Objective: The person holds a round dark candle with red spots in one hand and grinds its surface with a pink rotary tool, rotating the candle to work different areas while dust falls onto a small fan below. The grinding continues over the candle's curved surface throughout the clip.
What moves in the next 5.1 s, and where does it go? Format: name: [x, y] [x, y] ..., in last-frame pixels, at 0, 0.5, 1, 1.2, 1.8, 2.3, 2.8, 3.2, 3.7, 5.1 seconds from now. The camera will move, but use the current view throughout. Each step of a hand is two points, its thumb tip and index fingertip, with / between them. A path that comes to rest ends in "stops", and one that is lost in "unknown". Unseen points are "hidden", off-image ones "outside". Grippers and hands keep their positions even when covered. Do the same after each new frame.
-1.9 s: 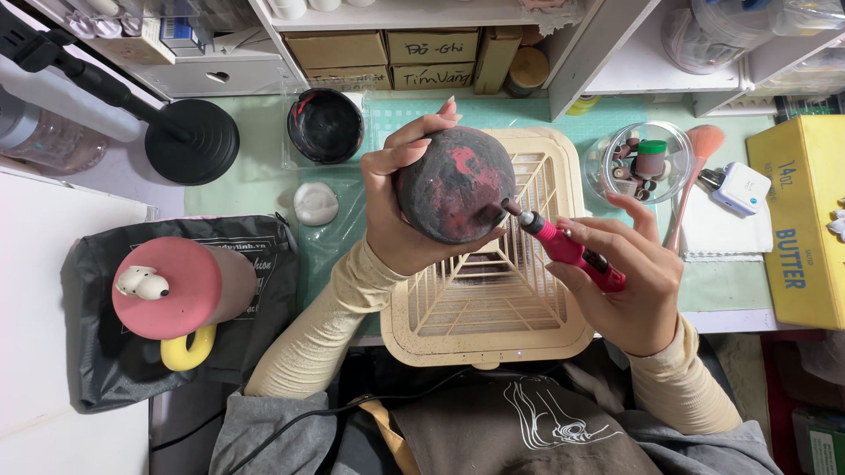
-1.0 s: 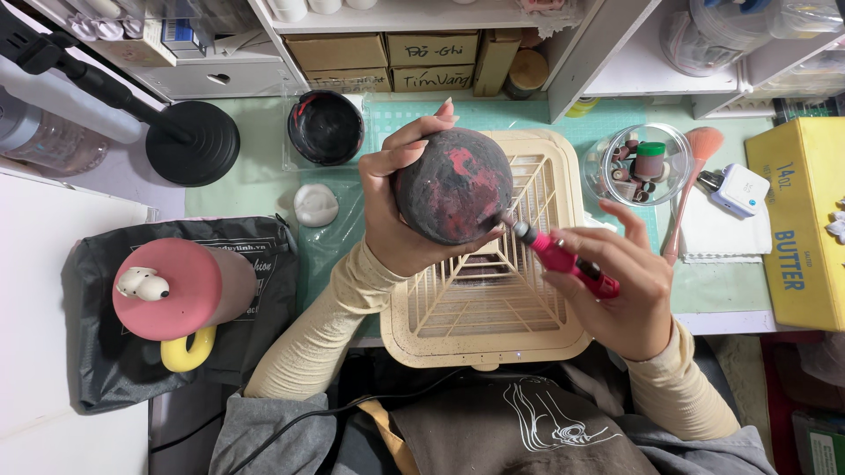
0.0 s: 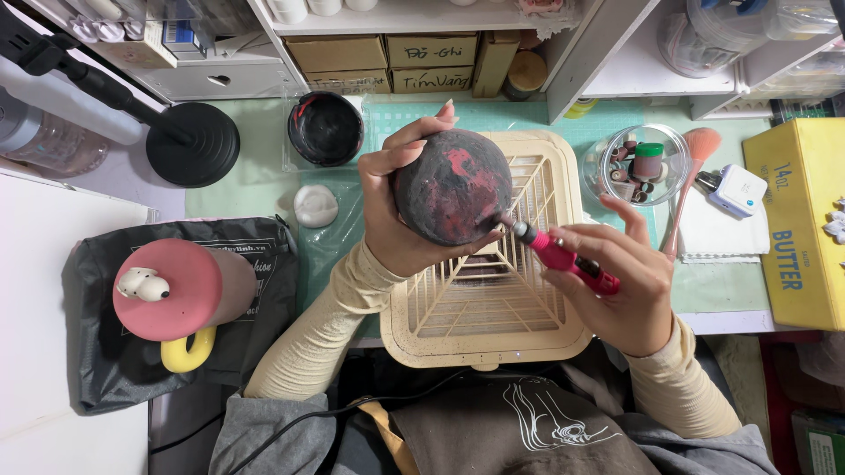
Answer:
pink rotary tool: [561, 257] [569, 249] [578, 242] [576, 241] [572, 256] [569, 264] [568, 262] [569, 266] [562, 269] [558, 268]
left hand: [496, 242]/[421, 151] [494, 253]/[427, 148] [484, 257]/[442, 149] [491, 245]/[439, 146] [498, 243]/[435, 142] [497, 242]/[435, 142] [505, 242]/[437, 140] [503, 243]/[436, 144] stops
right hand: [546, 270]/[558, 236] [552, 266]/[570, 232] [569, 257]/[582, 225] [566, 259]/[578, 227] [559, 271]/[572, 241] [555, 281]/[566, 247] [554, 277]/[564, 245] [555, 283]/[563, 246] [554, 287]/[560, 250] [544, 285]/[558, 249]

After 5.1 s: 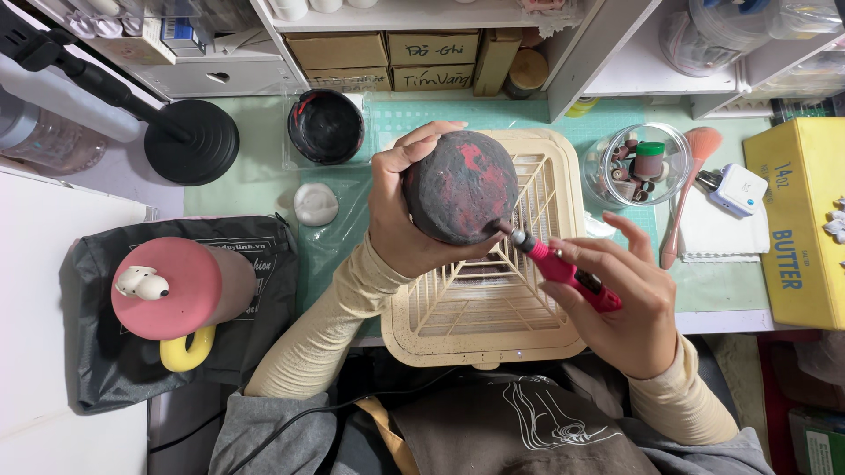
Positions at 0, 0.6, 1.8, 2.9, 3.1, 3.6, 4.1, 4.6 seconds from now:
round dark candle with red spots: [459, 187] [459, 189] [456, 186] [453, 145] [454, 155] [455, 188] stops
pink rotary tool: [558, 267] [563, 263] [539, 280] [607, 238] [594, 244] [561, 260] [551, 268] [550, 269]
left hand: [505, 244]/[433, 145] [504, 239]/[432, 147] [497, 245]/[424, 150] [472, 210]/[418, 88] [486, 220]/[417, 88] [497, 239]/[424, 148] stops
right hand: [545, 283]/[559, 248] [547, 276]/[564, 245] [525, 294]/[540, 261] [599, 264]/[619, 228] [583, 263]/[607, 226] [546, 276]/[561, 242] [538, 283]/[550, 248] [535, 285]/[546, 247]

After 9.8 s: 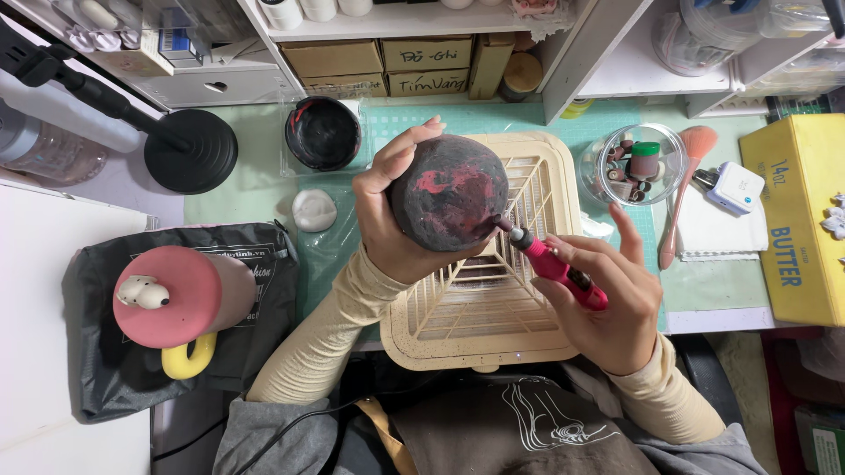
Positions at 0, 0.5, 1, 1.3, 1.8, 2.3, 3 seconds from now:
round dark candle with red spots: [449, 193] [453, 194] [455, 195] [460, 199] [461, 201] stops
pink rotary tool: [551, 264] [560, 258] [570, 250] [575, 245] [584, 243] [585, 235] [586, 221]
left hand: [496, 240]/[407, 150] [501, 239]/[412, 152] [502, 238]/[414, 150] [500, 247]/[424, 145] [502, 240]/[426, 157] [500, 250]/[427, 156] [504, 245]/[430, 162]
right hand: [537, 280]/[553, 252] [548, 272]/[562, 231] [561, 265]/[569, 228] [569, 266]/[572, 227] [579, 261]/[583, 224] [580, 256]/[582, 215] [577, 243]/[585, 200]

